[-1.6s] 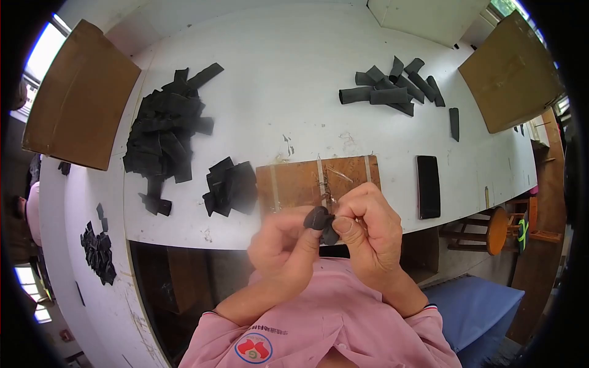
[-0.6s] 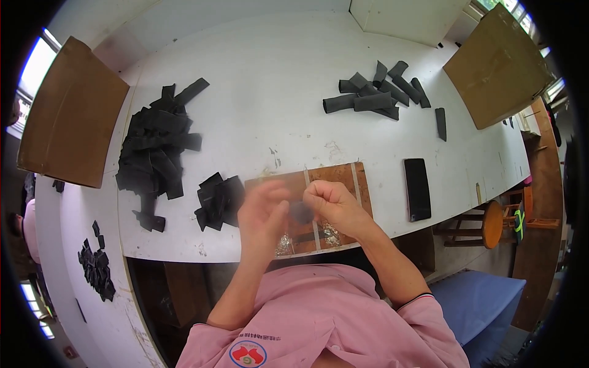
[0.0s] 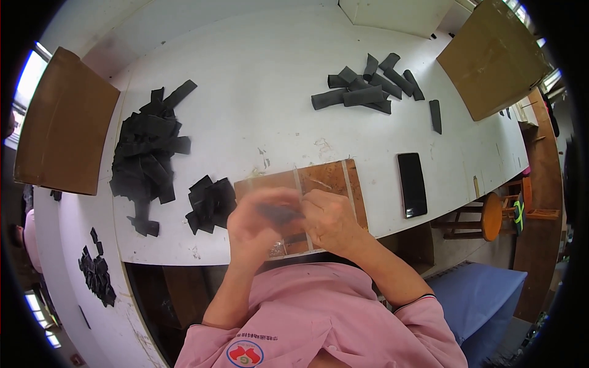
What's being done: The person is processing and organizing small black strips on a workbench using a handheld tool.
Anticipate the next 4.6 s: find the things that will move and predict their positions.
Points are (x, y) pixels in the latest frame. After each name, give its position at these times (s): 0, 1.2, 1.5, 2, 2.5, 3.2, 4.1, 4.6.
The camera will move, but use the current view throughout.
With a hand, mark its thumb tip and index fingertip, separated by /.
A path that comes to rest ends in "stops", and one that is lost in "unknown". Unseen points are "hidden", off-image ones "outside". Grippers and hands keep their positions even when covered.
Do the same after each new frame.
black fabric sleeve strip: (281, 213) (410, 88) (373, 70) stops
black fabric sleeve strip: hidden hidden (199, 183) (252, 266) (288, 234) (287, 235) (286, 245) (285, 239)
left hand: (282, 220)/(283, 205) (193, 184)/(183, 178) (193, 176)/(189, 170) (238, 243)/(245, 235) (262, 226)/(263, 222) (282, 258)/(279, 252) (278, 252)/(277, 251) (275, 250)/(273, 246)
right hand: (294, 221)/(304, 214) (353, 123)/(336, 144) (316, 217)/(315, 219) (262, 261)/(257, 240) (286, 243)/(286, 237) (303, 244)/(298, 236) (302, 250)/(298, 234) (297, 251)/(294, 238)

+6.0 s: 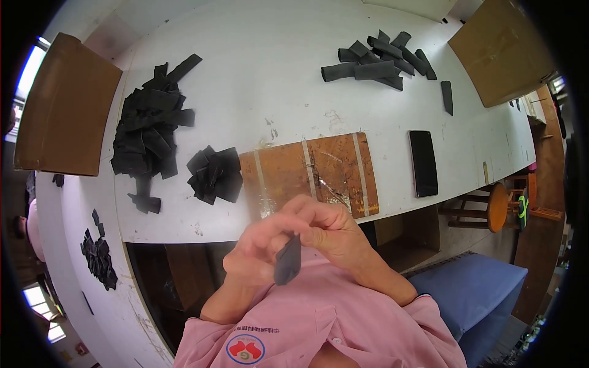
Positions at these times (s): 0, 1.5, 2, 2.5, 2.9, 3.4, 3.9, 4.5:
black fabric sleeve strip: (288, 259) (292, 180) (309, 178) (289, 182) (292, 173) (290, 177) (290, 186) (321, 195)
left hand: (282, 271)/(301, 227) (285, 180)/(285, 163) (321, 182)/(313, 167) (258, 171)/(268, 167) (235, 182)/(236, 153) (290, 186)/(285, 169) (287, 183)/(285, 166) (323, 208)/(315, 200)
right hand: (300, 224)/(298, 230) (303, 193)/(315, 187) (304, 191)/(308, 183) (297, 193)/(313, 189) (308, 195)/(317, 195) (304, 210)/(322, 202) (311, 173)/(313, 167) (336, 211)/(348, 207)

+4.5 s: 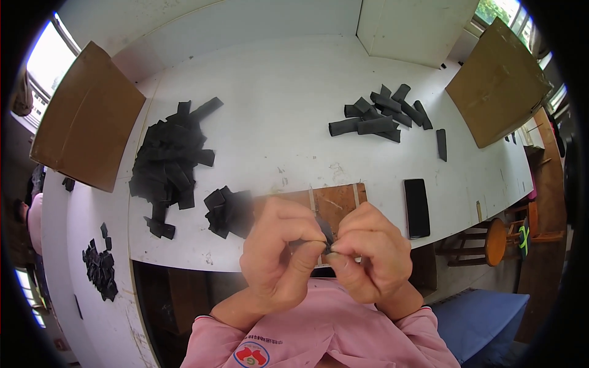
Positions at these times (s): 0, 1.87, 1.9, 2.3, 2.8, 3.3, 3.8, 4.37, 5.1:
black fabric sleeve strip: (322, 236) (383, 151) stops
black fabric sleeve strip: hidden (328, 249) (331, 247) (336, 240) (313, 245) (309, 236) (308, 243) (314, 256) (292, 284)
left hand: (321, 242)/(316, 236) (290, 257)/(285, 239) (287, 265)/(282, 243) (309, 274)/(308, 266) (305, 260)/(302, 257) (306, 249)/(302, 247) (297, 246)/(294, 230) (302, 253)/(304, 237) (268, 257)/(293, 228)
right hand: (330, 245)/(339, 242) (318, 253)/(310, 250) (324, 250)/(316, 248) (339, 236)/(327, 241) (313, 264)/(320, 254) (314, 246)/(316, 240) (317, 238)/(317, 234) (318, 242)/(320, 249) (305, 250)/(317, 251)

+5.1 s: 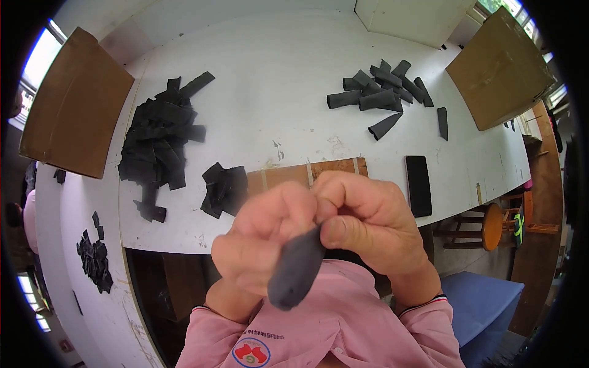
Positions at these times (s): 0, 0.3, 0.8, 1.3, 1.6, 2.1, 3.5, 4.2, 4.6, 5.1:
black fabric sleeve strip: (296, 267) (305, 193) (303, 194) (299, 200) (318, 192) (314, 202) (390, 82) stops
black fabric sleeve strip: hidden hidden hidden hidden hidden hidden (207, 168) (317, 223) (304, 231) (286, 192)
left hand: (271, 236)/(301, 201) (287, 185)/(298, 170) (290, 190)/(292, 170) (298, 201)/(297, 195) (334, 200)/(330, 195) (318, 202)/(315, 187) (199, 163)/(195, 162) (290, 227)/(289, 221) (295, 227)/(293, 225) (303, 220)/(297, 214)
right hand: (315, 227)/(326, 228) (319, 179)/(320, 192) (316, 183)/(314, 194) (308, 210)/(320, 203) (307, 208)/(312, 202) (309, 211)/(313, 199) (320, 219)/(320, 220) (318, 225)/(326, 225) (309, 240)/(313, 221) (319, 217)/(318, 213)

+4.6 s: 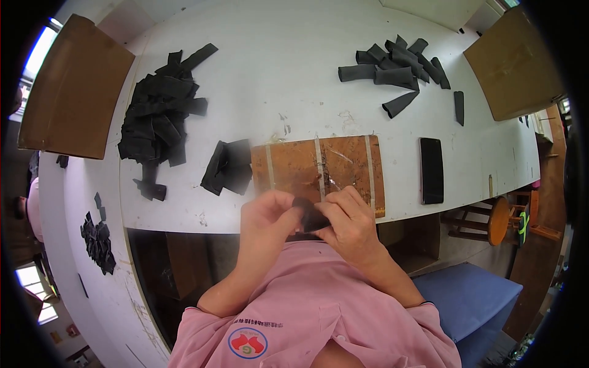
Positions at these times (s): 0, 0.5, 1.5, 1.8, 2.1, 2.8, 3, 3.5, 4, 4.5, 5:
black fabric sleeve strip: (310, 215) (302, 169) (323, 215) (320, 202) (307, 177) (312, 171) (294, 179) (324, 182) (314, 194) (317, 195) (295, 189)
left hand: (301, 211)/(299, 208) (310, 203)/(304, 195) (317, 219)/(318, 207) (293, 189)/(305, 164) (287, 166)/(306, 148) (309, 174)/(312, 151) (305, 196)/(304, 175) (346, 191)/(342, 186) (329, 195)/(335, 182) (325, 195)/(334, 171) (269, 174)/(274, 175)
right hand: (316, 225)/(321, 204) (328, 200)/(327, 196) (329, 215)/(334, 214) (337, 189)/(340, 198) (325, 165)/(325, 180) (328, 163)/(330, 174) (310, 197)/(327, 170) (315, 195)/(321, 182) (319, 192)/(324, 181) (318, 195)/(325, 182) (313, 198)/(330, 194)

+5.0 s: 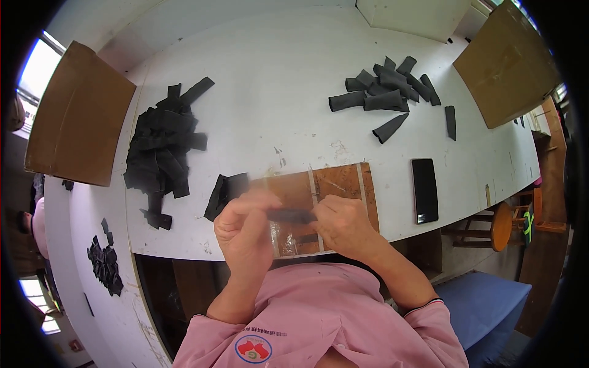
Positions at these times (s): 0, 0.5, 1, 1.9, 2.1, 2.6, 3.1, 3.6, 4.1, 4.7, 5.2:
black fabric sleeve strip: (291, 216) (405, 90) stops
black fabric sleeve strip: (217, 198) (223, 190) (255, 212) (322, 260) (322, 260) (323, 264) (319, 261) (319, 219) (313, 213) (314, 243) (291, 239)
left hand: (261, 209)/(266, 210) (212, 192)/(206, 187) (246, 227)/(243, 224) (278, 237)/(298, 233) (299, 253)/(305, 247) (305, 257)/(303, 253) (301, 249)/(304, 245) (307, 244)/(306, 241) (298, 249)/(296, 237) (309, 256)/(308, 232) (272, 232)/(290, 202)
right hand: (306, 225)/(322, 221) (367, 145)/(351, 153) (274, 248)/(282, 230) (333, 250)/(336, 246) (332, 251)/(335, 247) (323, 258)/(325, 253) (322, 254)/(322, 248) (314, 244)/(318, 233) (310, 239)/(310, 238) (325, 238)/(325, 240) (310, 204)/(315, 217)

